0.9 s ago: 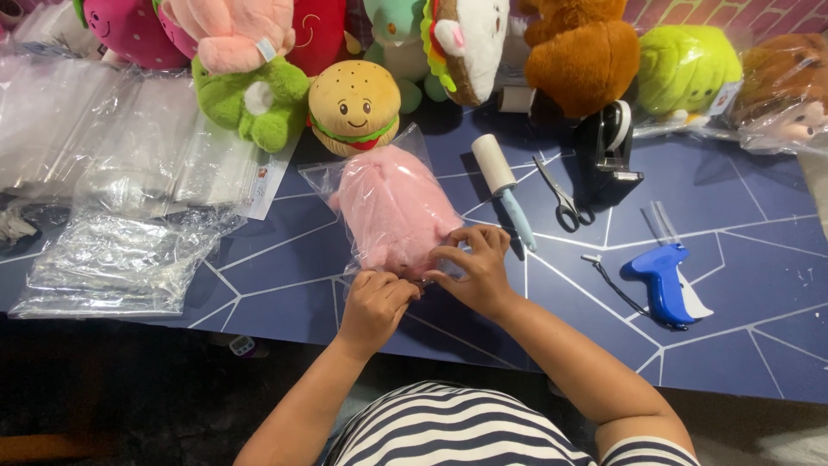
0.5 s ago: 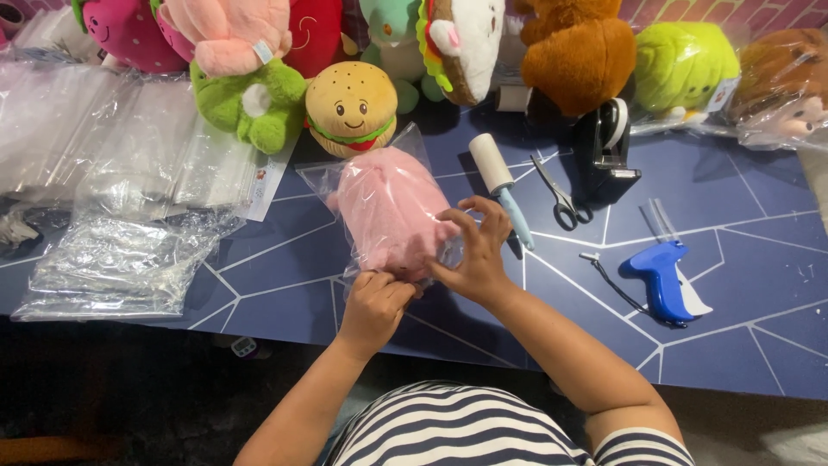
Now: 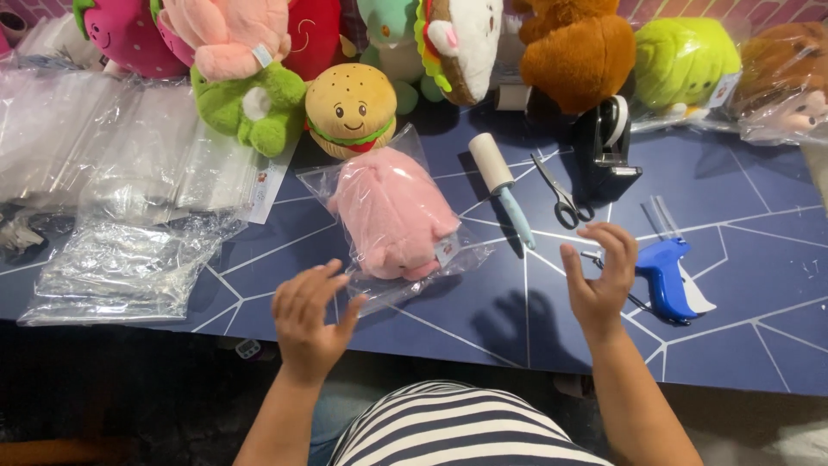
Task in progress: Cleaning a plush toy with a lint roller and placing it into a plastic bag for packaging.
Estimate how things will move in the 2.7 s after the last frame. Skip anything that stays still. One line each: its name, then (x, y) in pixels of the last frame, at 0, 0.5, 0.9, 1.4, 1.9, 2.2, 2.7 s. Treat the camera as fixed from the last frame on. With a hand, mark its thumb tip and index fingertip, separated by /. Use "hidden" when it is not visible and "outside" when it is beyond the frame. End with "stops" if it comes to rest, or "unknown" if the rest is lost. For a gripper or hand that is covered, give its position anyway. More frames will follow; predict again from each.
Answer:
pink pig plush in clear plastic bag: (392, 215) (392, 215) (408, 215) (455, 202) (469, 217) stops
lint roller with light blue handle: (499, 186) (499, 186) (499, 186) (514, 182) (559, 185) (543, 186) (543, 186)
black-handled scissors: (563, 197) (563, 197) (563, 197) (562, 197) (583, 197) stops
left hand: (364, 296)/(347, 276) (336, 282)/(326, 250) (385, 228)/(350, 182) (423, 211)/(406, 165) (394, 192)/(398, 168) (388, 252)/(386, 208) (392, 259)/(388, 223)
right hand: (565, 242)/(583, 232) (508, 298)/(529, 263) (477, 247)/(474, 214) (531, 229)/(517, 215) (544, 232)/(548, 209) (539, 278)/(553, 248) (537, 277)/(549, 251)

